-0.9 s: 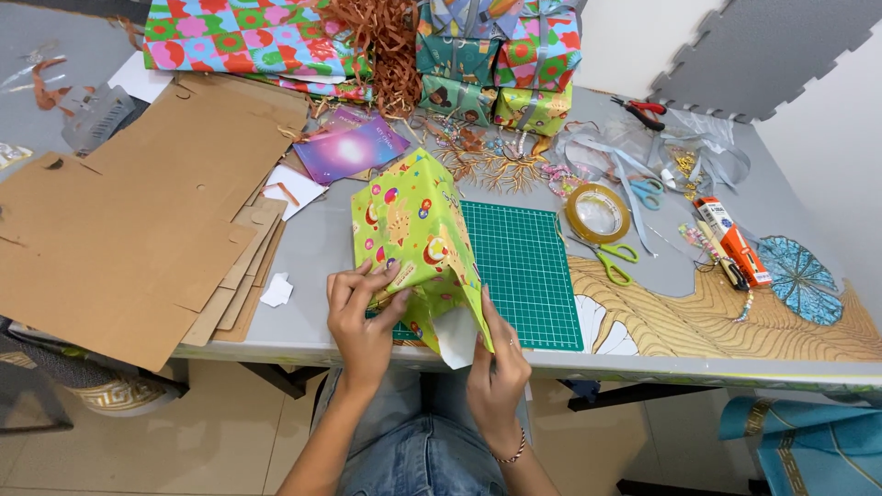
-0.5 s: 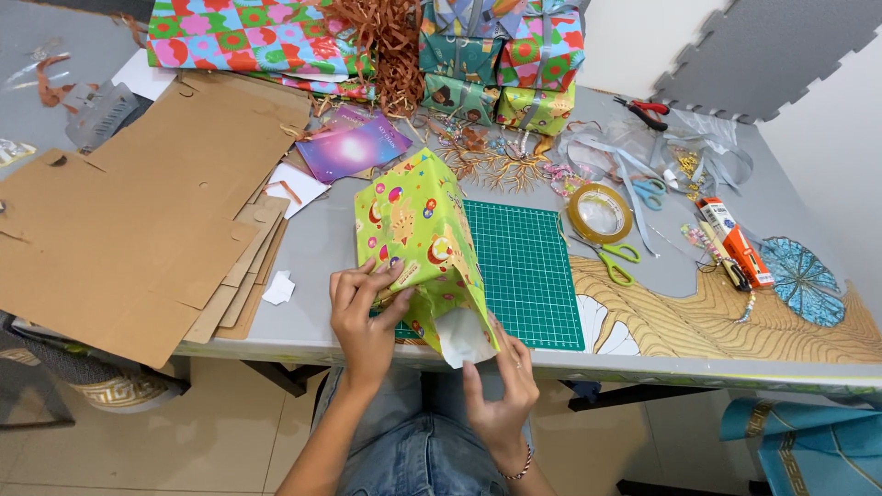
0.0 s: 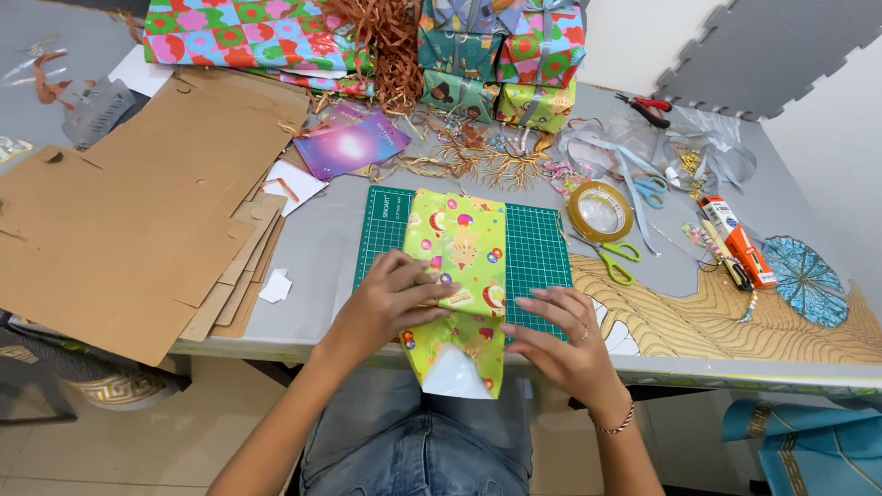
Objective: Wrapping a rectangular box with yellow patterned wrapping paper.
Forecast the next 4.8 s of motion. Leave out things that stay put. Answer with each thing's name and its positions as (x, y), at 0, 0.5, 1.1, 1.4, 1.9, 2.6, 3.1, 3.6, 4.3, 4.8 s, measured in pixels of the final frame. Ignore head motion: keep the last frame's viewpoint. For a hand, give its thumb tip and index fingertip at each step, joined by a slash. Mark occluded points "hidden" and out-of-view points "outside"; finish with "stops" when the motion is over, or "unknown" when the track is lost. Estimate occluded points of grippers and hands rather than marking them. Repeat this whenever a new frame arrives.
box in yellow-green patterned wrapping paper: (456, 265) (460, 261) (463, 262) (462, 261) (460, 259) (462, 259) (466, 257) (470, 255) stops
left hand: (445, 312)/(455, 285) (452, 308)/(455, 291) (453, 308)/(455, 290) (455, 311)/(454, 292) (453, 309)/(455, 286) (444, 375)/(440, 337) (444, 364)/(444, 352) (450, 362)/(450, 352) (446, 348)/(426, 347) (439, 356)/(446, 331)
right hand: (507, 350)/(505, 328) (496, 347)/(485, 341) (459, 338)/(472, 331) (464, 330)/(458, 326) (468, 324)/(465, 319) (468, 330)/(468, 326) (471, 318)/(461, 311) (478, 314)/(462, 308) (469, 311)/(486, 287) (467, 312)/(454, 306)

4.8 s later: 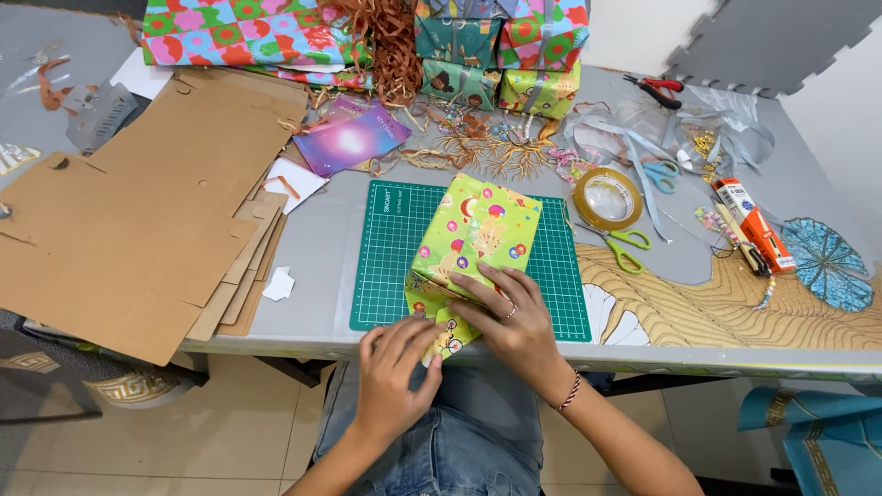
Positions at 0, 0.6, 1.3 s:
left hand: (439, 353)/(445, 327) (441, 325)/(451, 311) (442, 303)/(434, 302)
right hand: (466, 308)/(452, 302) (467, 303)/(485, 304) (463, 295)/(475, 288)

